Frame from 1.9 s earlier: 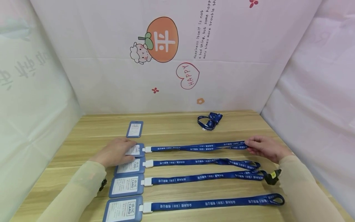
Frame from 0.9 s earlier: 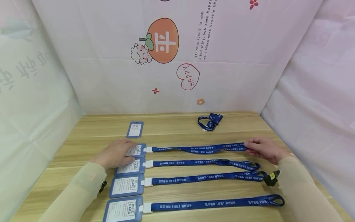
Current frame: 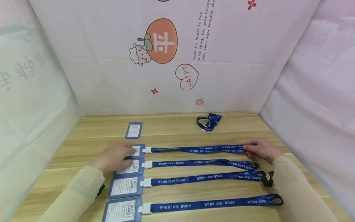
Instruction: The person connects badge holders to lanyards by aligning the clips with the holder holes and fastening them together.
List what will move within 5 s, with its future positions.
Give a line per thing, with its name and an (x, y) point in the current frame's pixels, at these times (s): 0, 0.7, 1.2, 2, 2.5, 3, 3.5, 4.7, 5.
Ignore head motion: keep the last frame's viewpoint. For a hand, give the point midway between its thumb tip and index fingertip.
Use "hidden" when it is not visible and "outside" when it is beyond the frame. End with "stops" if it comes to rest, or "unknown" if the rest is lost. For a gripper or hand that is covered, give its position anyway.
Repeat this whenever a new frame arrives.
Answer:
right hand: (246, 148) (248, 147) (245, 139) (216, 131) (212, 130) (212, 129) (216, 125) (208, 130) (212, 131)

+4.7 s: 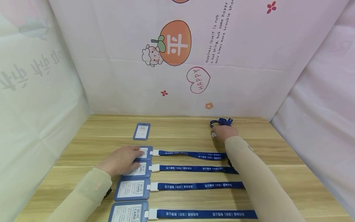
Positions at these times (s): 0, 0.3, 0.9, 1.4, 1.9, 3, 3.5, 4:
blue lanyard with white clip: (222, 123) (225, 125) (228, 127) (229, 127) (237, 135) (247, 124) (242, 131) (235, 138)
right hand: (217, 135) (221, 136) (225, 139) (227, 133) (238, 119) (264, 94) (250, 103) (235, 113)

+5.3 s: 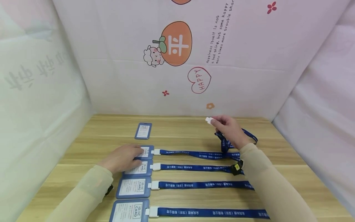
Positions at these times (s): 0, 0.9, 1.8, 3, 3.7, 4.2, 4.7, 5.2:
blue lanyard with white clip: (226, 142) (225, 144) (225, 146) (224, 148) (224, 149) (224, 150) (226, 149) (226, 147)
left hand: (147, 156) (148, 135) (153, 138) (143, 136) (141, 137) (141, 136) (141, 129) (142, 127)
right hand: (215, 120) (211, 125) (211, 127) (210, 129) (209, 130) (209, 131) (213, 127) (215, 125)

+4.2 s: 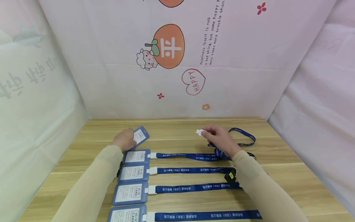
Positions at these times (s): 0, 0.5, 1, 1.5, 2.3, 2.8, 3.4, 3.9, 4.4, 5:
blue lanyard with white clip: (220, 150) (222, 149) (221, 148) (219, 147) (216, 145) (212, 147) (207, 151) (205, 154) (203, 156) (203, 157)
blue badge holder: (139, 136) (137, 134) (137, 134) (139, 137) (146, 138) (156, 140) (163, 143) (165, 144) stops
left hand: (137, 140) (136, 133) (137, 131) (140, 133) (154, 137) (163, 141) (170, 142) (170, 143) stops
right hand: (205, 132) (208, 128) (210, 126) (206, 127) (204, 124) (199, 125) (192, 133) (189, 138) (187, 139) (187, 142)

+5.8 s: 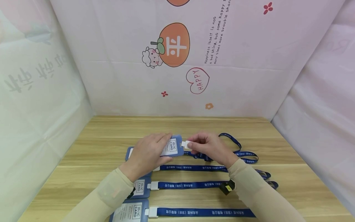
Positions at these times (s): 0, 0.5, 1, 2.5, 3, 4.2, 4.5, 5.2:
blue lanyard with white clip: (206, 157) (206, 160) (206, 161) (206, 162) (208, 157) (215, 145) (217, 141) (208, 129)
blue badge holder: (170, 147) (171, 151) (171, 152) (173, 154) (172, 148) (162, 139) (159, 139) (149, 135)
left hand: (176, 146) (178, 151) (179, 151) (181, 154) (180, 148) (169, 140) (166, 139) (156, 136)
right hand: (191, 144) (192, 148) (192, 149) (192, 152) (192, 146) (201, 134) (205, 132) (217, 127)

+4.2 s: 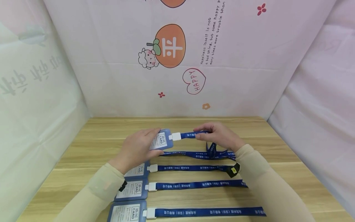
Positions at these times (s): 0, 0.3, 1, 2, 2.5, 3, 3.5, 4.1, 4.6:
blue lanyard with white clip: (211, 145) (214, 141) (204, 129) (203, 135) (201, 137) (200, 138) stops
blue badge holder: (159, 140) (156, 139) (146, 136) (138, 137) (137, 138) (137, 139) (140, 140) stops
left hand: (166, 140) (163, 139) (153, 136) (145, 138) (145, 139) (145, 139) (148, 140) stops
right hand: (198, 134) (202, 132) (214, 127) (230, 133) (236, 135) (241, 135) (240, 135) (238, 137) (236, 138)

